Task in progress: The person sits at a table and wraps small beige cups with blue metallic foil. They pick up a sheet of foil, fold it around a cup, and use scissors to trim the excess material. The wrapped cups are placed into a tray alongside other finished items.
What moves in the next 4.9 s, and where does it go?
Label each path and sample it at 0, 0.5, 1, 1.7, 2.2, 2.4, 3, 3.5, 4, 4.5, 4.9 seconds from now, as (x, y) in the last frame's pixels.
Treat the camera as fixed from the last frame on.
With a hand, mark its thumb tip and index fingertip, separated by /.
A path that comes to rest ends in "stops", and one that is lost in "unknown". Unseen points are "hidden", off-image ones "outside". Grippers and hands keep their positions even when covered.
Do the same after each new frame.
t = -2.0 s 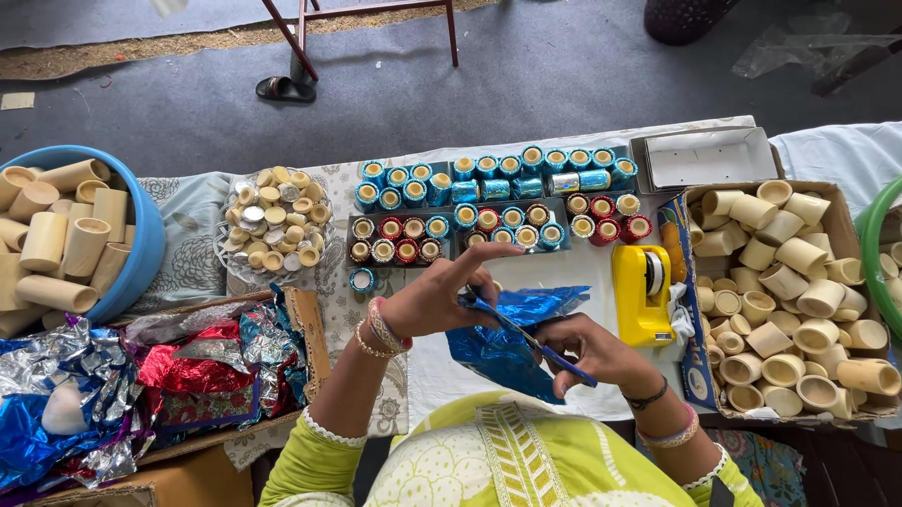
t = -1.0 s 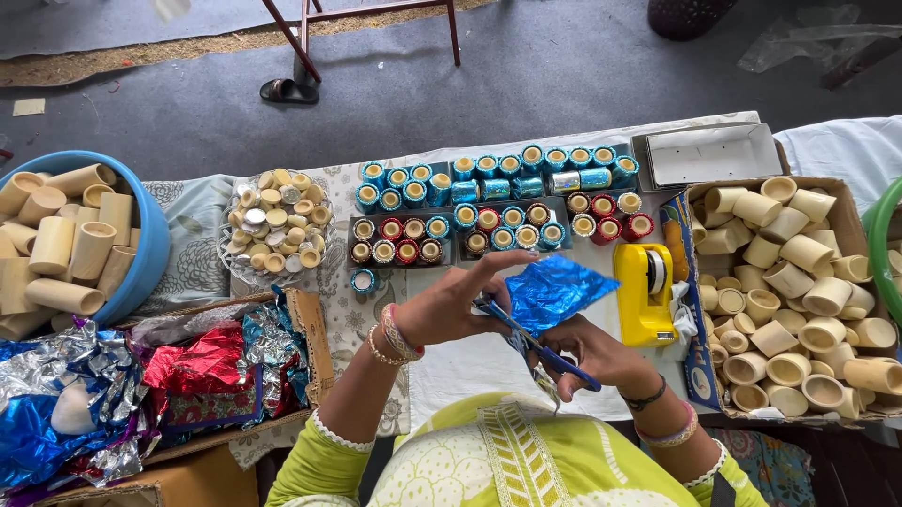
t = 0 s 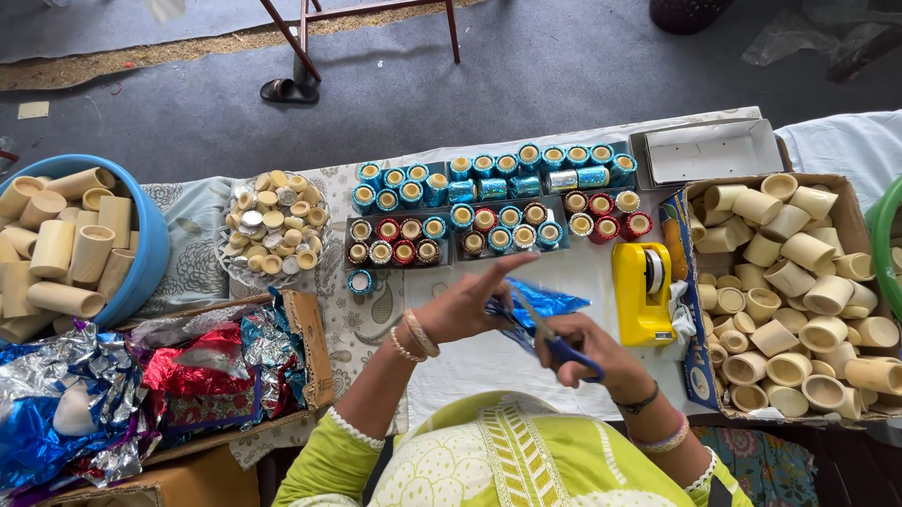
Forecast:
blue-handled scissors: (550, 338) (580, 323) stops
blue foil sheet: (538, 304) (478, 296) (467, 315) (445, 314) (403, 309) (398, 314) (364, 301) (365, 311) (350, 322) (376, 327) (430, 295)
blue foil offcut: hidden hidden hidden hidden hidden (343, 321) (220, 371) (301, 380) (295, 380) (263, 401) hidden
blue and silver foil offcut: hidden hidden hidden hidden hidden hidden hidden hidden hidden (326, 333) (276, 357)
left hand: (511, 330)/(529, 255) (462, 286)/(454, 248) (451, 300)/(446, 281) (417, 325)/(409, 288) (398, 331)/(365, 294) (366, 340)/(328, 304) (230, 382)/(189, 373) (306, 382)/(305, 377) (299, 395)/(300, 378) (328, 352)/(319, 337) (265, 380)/(264, 368)
right hand: (571, 381)/(551, 364) (561, 319)/(584, 296) (510, 305)/(516, 272) (458, 292)/(450, 286) (420, 284)/(419, 278) (417, 277)/(419, 274) (380, 295)/(380, 282) (380, 306)/(377, 293) (365, 312)/(363, 297) (395, 304)/(389, 293) (443, 297)/(439, 289)

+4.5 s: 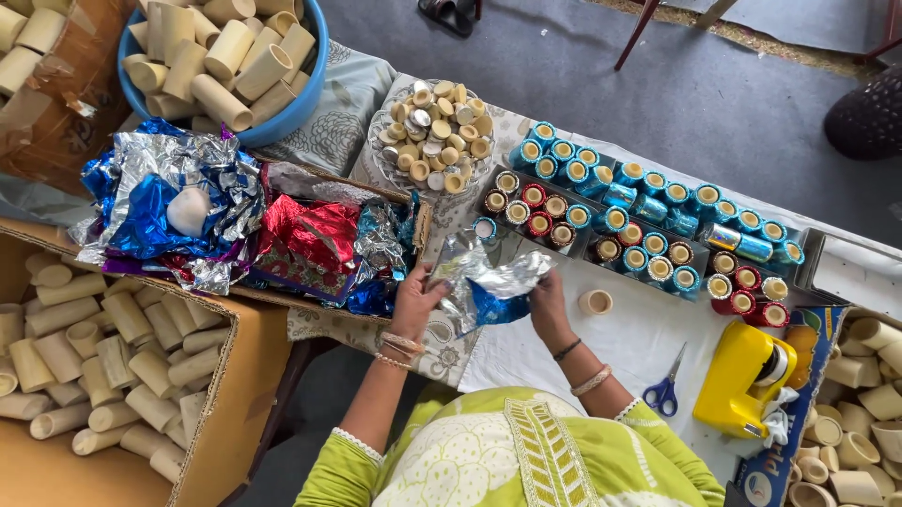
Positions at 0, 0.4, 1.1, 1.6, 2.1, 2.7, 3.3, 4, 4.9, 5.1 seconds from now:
blue foil sheet: (499, 289) (556, 287) (563, 332) (569, 353) (593, 321) (616, 308) (620, 361) (654, 361) (659, 349) (653, 363)
blue and silver foil offcut: (457, 268) (400, 263) (385, 262) (390, 292) stops
left hand: (449, 286)/(446, 267) (380, 278)/(386, 267) (392, 288)/(399, 274) (554, 321)/(561, 279) (575, 291)/(573, 289) (580, 269)/(573, 259) (635, 351)/(628, 329) (673, 345)/(689, 300) (672, 341)/(674, 293) (669, 342)/(678, 299)
right hand: (521, 277)/(522, 264) (568, 296)/(568, 286) (578, 335)/(579, 326) (575, 338)/(577, 327) (654, 335)/(650, 322) (650, 348)/(665, 330) (676, 355)/(689, 339) (683, 353)/(699, 336) (700, 352)/(712, 345) (688, 351)/(699, 343)

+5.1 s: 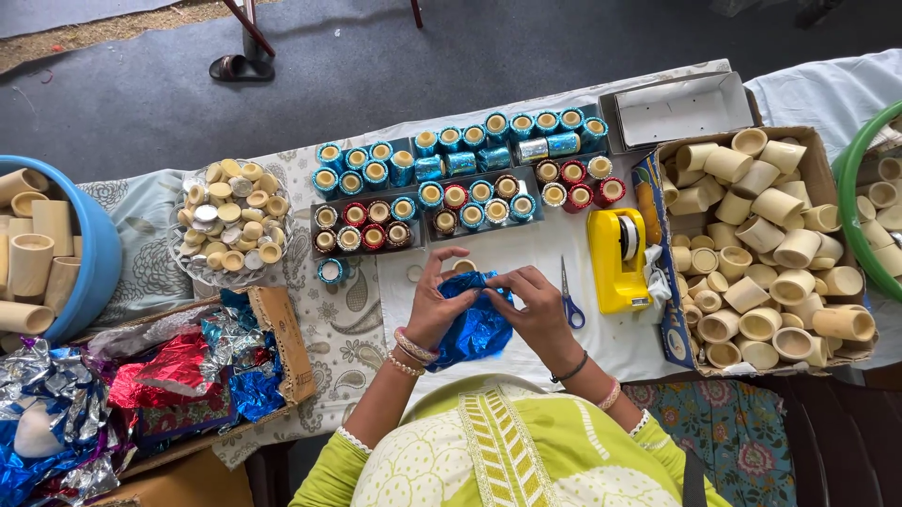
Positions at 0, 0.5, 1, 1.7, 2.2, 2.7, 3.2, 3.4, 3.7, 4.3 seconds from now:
blue foil sheet: (471, 321) (470, 326) (470, 314) (469, 313) (469, 303) (474, 304) (475, 306) stops
left hand: (478, 293)/(465, 252) (477, 299)/(466, 257) (475, 294)/(461, 251) (477, 295)/(466, 258) (469, 291)/(456, 252) (485, 289)/(466, 250) (490, 282)/(473, 250) (494, 283)/(481, 249) (493, 291)/(487, 252) (492, 290)/(489, 253)
right hand: (491, 293)/(491, 282) (500, 283)/(502, 281) (488, 294)/(493, 280) (502, 280)/(498, 284) (554, 260)/(557, 257) (509, 284)/(511, 275) (498, 289)/(508, 274) (508, 283)/(519, 272) (521, 281)/(533, 270) (512, 288)/(515, 281)

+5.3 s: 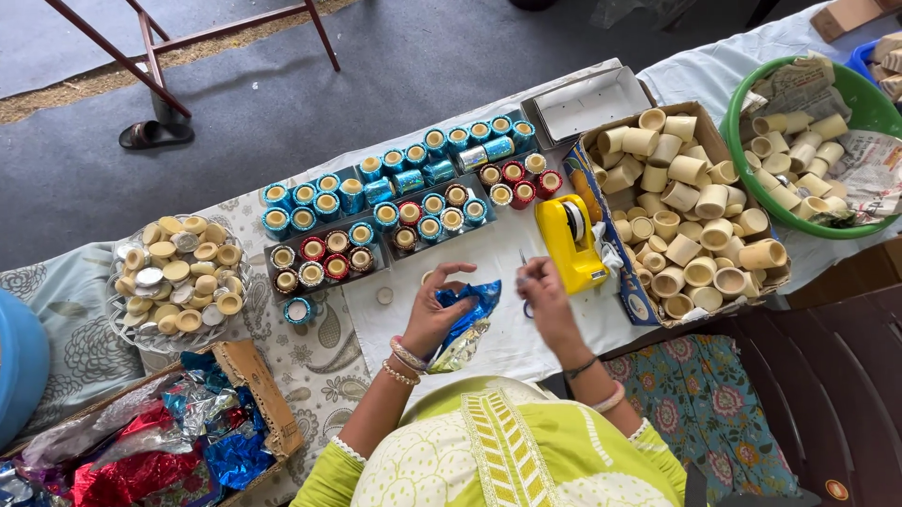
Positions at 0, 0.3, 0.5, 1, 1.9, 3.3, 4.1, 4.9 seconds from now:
blue foil sheet: (465, 318) (460, 314) (454, 311) (425, 309) (437, 283) (434, 283) (468, 281) (458, 285)
left hand: (478, 306)/(474, 272) (468, 301)/(465, 269) (461, 297)/(457, 266) (427, 291)/(418, 264) (414, 263)/(411, 249) (404, 283)/(396, 271) (432, 288)/(431, 280) (440, 290)/(437, 281)
right hand: (522, 277)/(528, 271) (550, 280)/(565, 273) (570, 278)/(586, 272) (602, 279)/(618, 283) (453, 284)/(452, 256) (464, 285)/(463, 246) (436, 279)/(430, 266) (443, 276)/(440, 269)

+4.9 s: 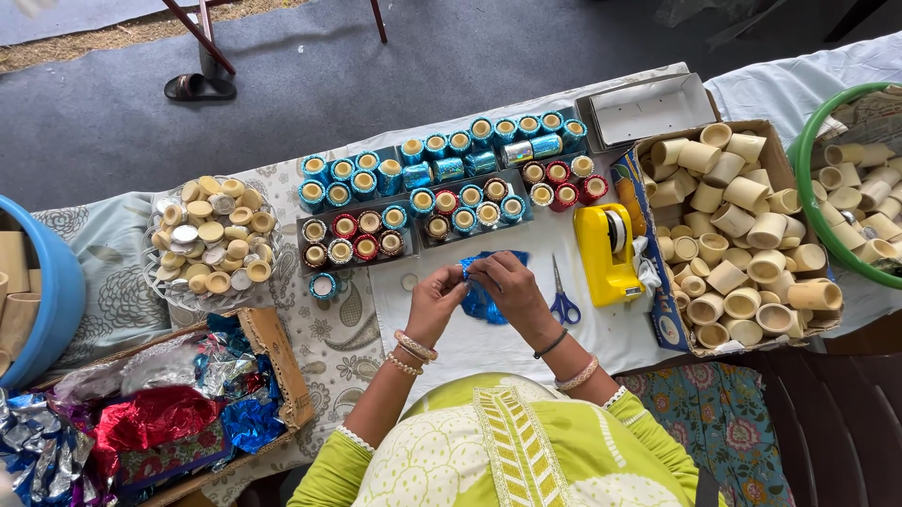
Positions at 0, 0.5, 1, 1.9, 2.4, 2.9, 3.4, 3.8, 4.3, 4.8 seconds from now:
blue foil sheet: (490, 286) (490, 309) (487, 304) (494, 315) (497, 317) (488, 300) (480, 283) (493, 290) (461, 292) (458, 305)
left hand: (470, 288)/(469, 278) (467, 280)/(473, 280) (473, 284)/(471, 278) (478, 292)/(480, 284) (471, 288)/(478, 282) (481, 286)/(479, 279) (472, 286)/(471, 282) (473, 276)/(463, 252) (427, 274)/(430, 268) (416, 326)/(423, 319)
right hand: (476, 275)/(475, 267) (486, 270)/(484, 272) (484, 283)/(484, 274) (495, 283)/(495, 279) (499, 284)/(490, 278) (494, 283)/(488, 277) (490, 283)/(485, 282) (497, 278)/(489, 275) (500, 284)/(498, 277) (502, 313)/(490, 313)

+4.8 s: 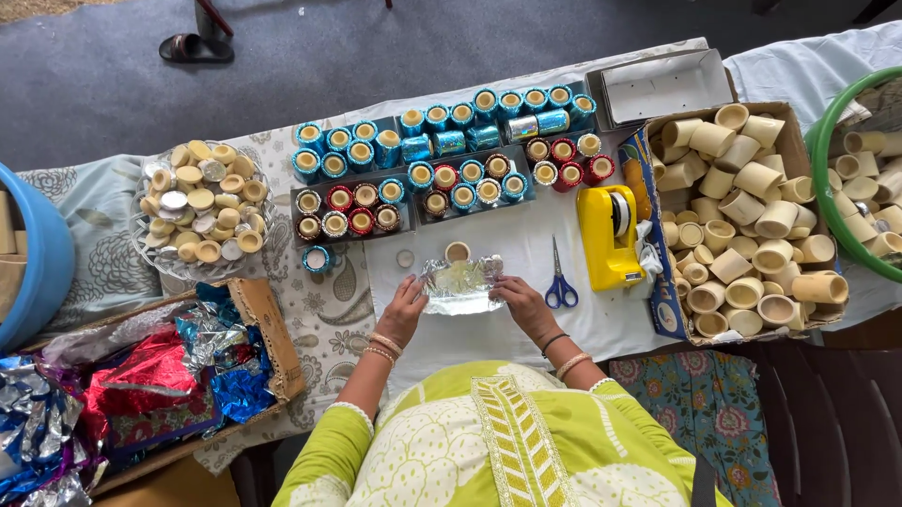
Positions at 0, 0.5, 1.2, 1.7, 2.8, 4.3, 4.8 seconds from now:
blue foil sheet: (461, 286) (469, 301) (459, 272) (454, 276) (470, 267) stops
small beige cup: (457, 253) (457, 253) (466, 258) (458, 263) (471, 264) (468, 273) (471, 278)
left hand: (418, 305)/(425, 298) (446, 311)/(451, 299) (454, 297)/(433, 253) (442, 290)/(422, 260) (460, 279)/(466, 258) (462, 296)/(460, 266) (462, 283)/(459, 270)
right hand: (505, 296)/(493, 295) (485, 267)/(477, 255) (466, 263)/(478, 242) (456, 274)/(475, 257) (473, 274)/(480, 267) (468, 296)/(473, 271) (471, 294)/(475, 270)

